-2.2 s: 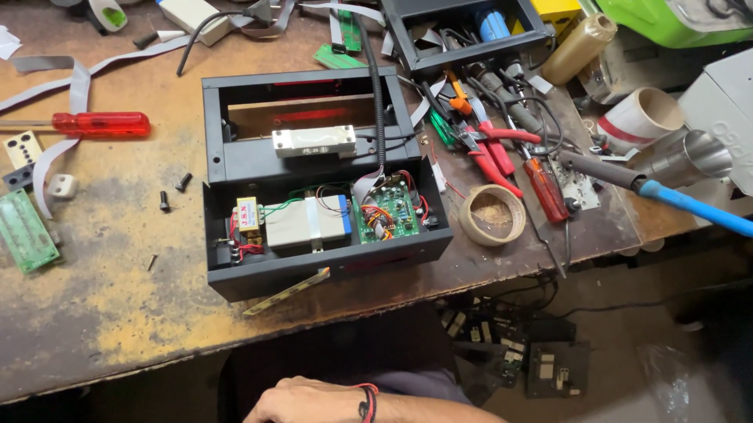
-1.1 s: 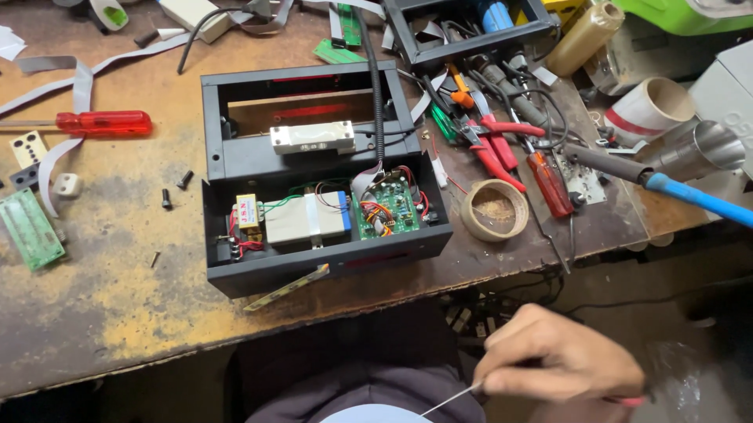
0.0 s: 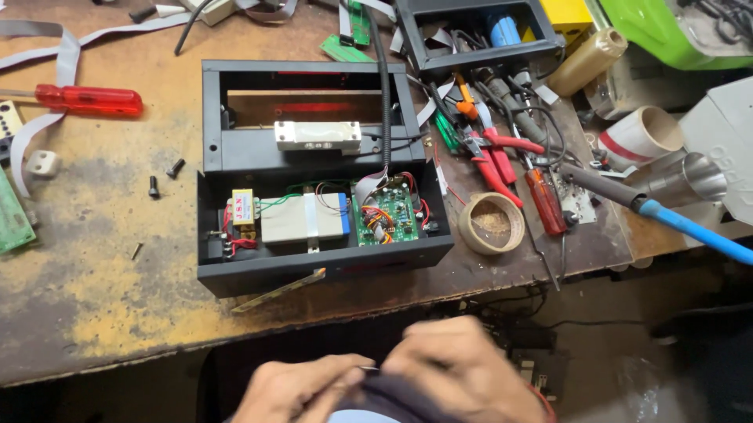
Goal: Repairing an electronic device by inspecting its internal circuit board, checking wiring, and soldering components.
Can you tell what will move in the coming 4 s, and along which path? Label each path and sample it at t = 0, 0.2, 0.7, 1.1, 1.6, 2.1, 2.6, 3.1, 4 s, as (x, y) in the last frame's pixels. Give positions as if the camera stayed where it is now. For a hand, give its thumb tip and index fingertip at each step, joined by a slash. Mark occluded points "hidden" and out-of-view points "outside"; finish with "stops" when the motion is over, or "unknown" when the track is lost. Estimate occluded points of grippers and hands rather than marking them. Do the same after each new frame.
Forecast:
blue-handled soldering iron: (662, 215) (662, 215) (679, 222) (662, 312) (648, 319) (579, 257) (549, 254) (613, 259) (523, 213)
thin solder wire: (369, 369) (288, 372) (285, 325) (280, 268) (274, 268) (280, 262) (285, 258) (289, 254) (294, 261)
left hand: (351, 382)/(358, 360) (278, 378)/(280, 363) (284, 293)/(280, 280) (267, 276)/(271, 259) (259, 274)/(267, 253) (400, 247)/(409, 237) (405, 256)/(418, 245) (413, 175)/(414, 175) (397, 180)/(400, 175)
right hand: (409, 355)/(408, 353) (716, 286)/(674, 264) (751, 252)/(738, 247) (720, 352)/(691, 339) (690, 361)/(665, 350) (614, 261)/(604, 265) (567, 250)/(560, 254) (660, 268)/(657, 269) (573, 199)/(595, 211)

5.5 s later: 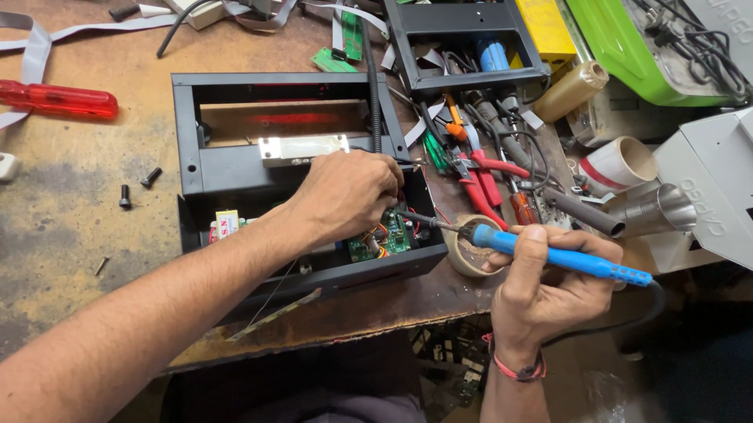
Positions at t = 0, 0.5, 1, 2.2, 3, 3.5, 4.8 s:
blue-handled soldering iron: (501, 241) (500, 241) (498, 241) (497, 241) (497, 241) (526, 258) (498, 248)
right hand: (537, 227)/(554, 241) (536, 226)/(557, 239) (535, 228)/(550, 243) (533, 225)/(548, 238) (535, 225)/(553, 241) (579, 243)/(605, 257) (538, 232)/(554, 248)

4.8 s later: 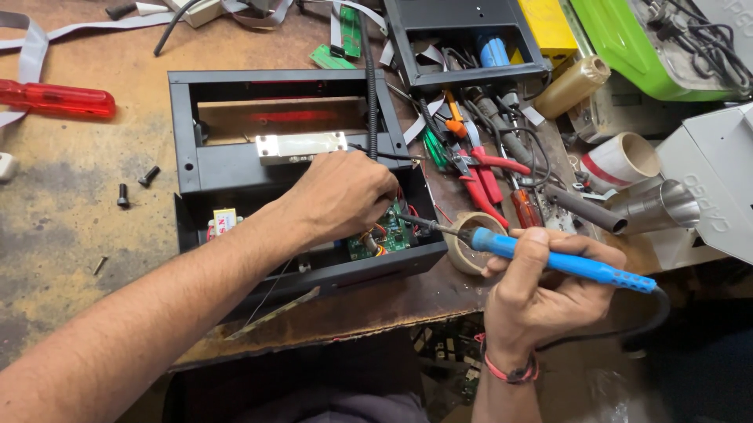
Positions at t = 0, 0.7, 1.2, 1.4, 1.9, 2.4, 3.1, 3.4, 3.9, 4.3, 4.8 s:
blue-handled soldering iron: (499, 244) (500, 243) (497, 240) (497, 240) (590, 286) (623, 354) (550, 271) (505, 248) (499, 246) (497, 238) (496, 239)
right hand: (540, 228)/(556, 245) (539, 227)/(556, 244) (536, 221)/(557, 233) (537, 220)/(554, 236) (645, 277)/(675, 292) (647, 368)/(632, 361) (609, 265)/(629, 277) (550, 235)/(570, 248) (539, 230)/(560, 242) (538, 220)/(560, 231) (535, 218)/(556, 235)

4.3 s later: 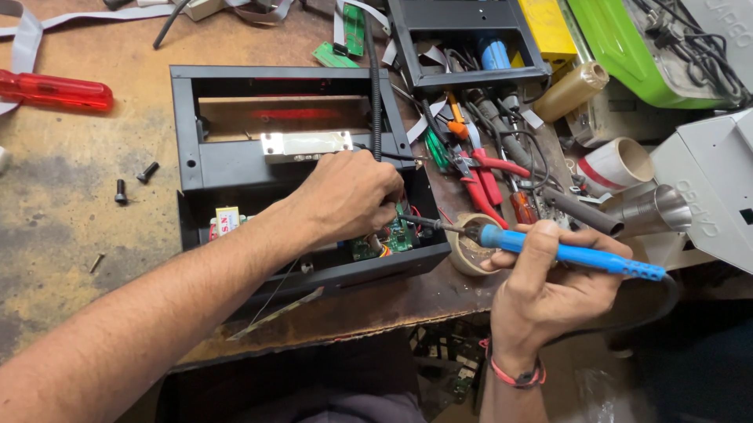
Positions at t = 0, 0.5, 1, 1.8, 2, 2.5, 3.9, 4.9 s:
blue-handled soldering iron: (506, 240) (505, 240) (503, 242) (505, 241) (504, 242) (507, 247) (532, 250) (503, 245)
right hand: (547, 222)/(567, 234) (545, 221)/(564, 238) (545, 223)/(563, 242) (545, 221)/(561, 238) (545, 223)/(565, 239) (545, 230)/(564, 250) (587, 233)/(610, 248) (545, 225)/(564, 242)

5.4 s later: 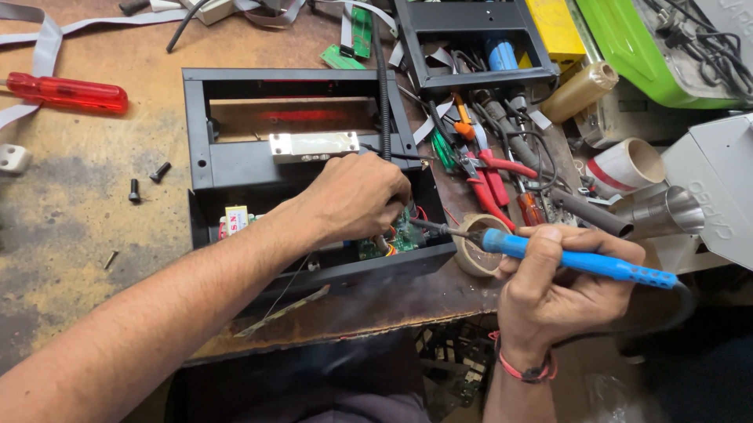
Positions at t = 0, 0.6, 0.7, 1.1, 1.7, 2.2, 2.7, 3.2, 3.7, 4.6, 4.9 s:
blue-handled soldering iron: (509, 244) (504, 242) (505, 241) (559, 267) (581, 293) (499, 242) (499, 242) (512, 244) (545, 293) (506, 248) (504, 244)
left hand: (391, 208)/(401, 206) (391, 211)/(399, 209) (392, 210)/(397, 209) (394, 202)/(397, 201) (394, 214)/(395, 211) (393, 216)/(392, 209) (391, 215)/(392, 207) (390, 215)/(383, 209) (391, 216)/(388, 210) (391, 214)/(395, 209) (393, 216)/(395, 211)
right hand: (555, 226)/(575, 241) (546, 223)/(563, 241) (544, 221)/(562, 241) (621, 251)/(642, 274) (637, 283)/(663, 300) (535, 221)/(556, 239) (535, 221)/(557, 240) (559, 225)/(584, 238) (586, 287)/(608, 296) (550, 227)/(577, 241) (548, 222)/(568, 240)

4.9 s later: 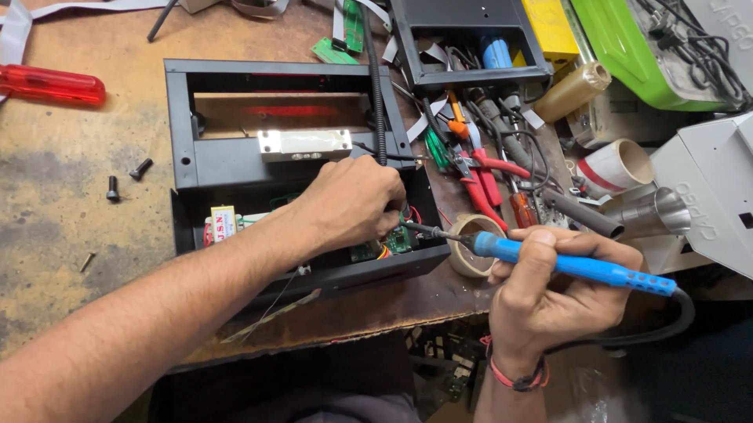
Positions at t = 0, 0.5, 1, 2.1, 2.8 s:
blue-handled soldering iron: (501, 248) (519, 253) (554, 305) (490, 353) (467, 383)
thin solder wire: (274, 301) (280, 292) hidden (328, 396) (310, 401)
flat metal file: (508, 216) (508, 216) (508, 216) (508, 216) (530, 218)
left hand: (386, 218)/(388, 212) (383, 210)/(388, 209) (489, 377)/(489, 355) (507, 365)/(492, 374) (481, 399)/(467, 400)
right hand: (546, 226)/(566, 245) (576, 239)/(599, 253) (597, 337)/(580, 322) (477, 259)/(491, 243) (529, 255)/(545, 231)

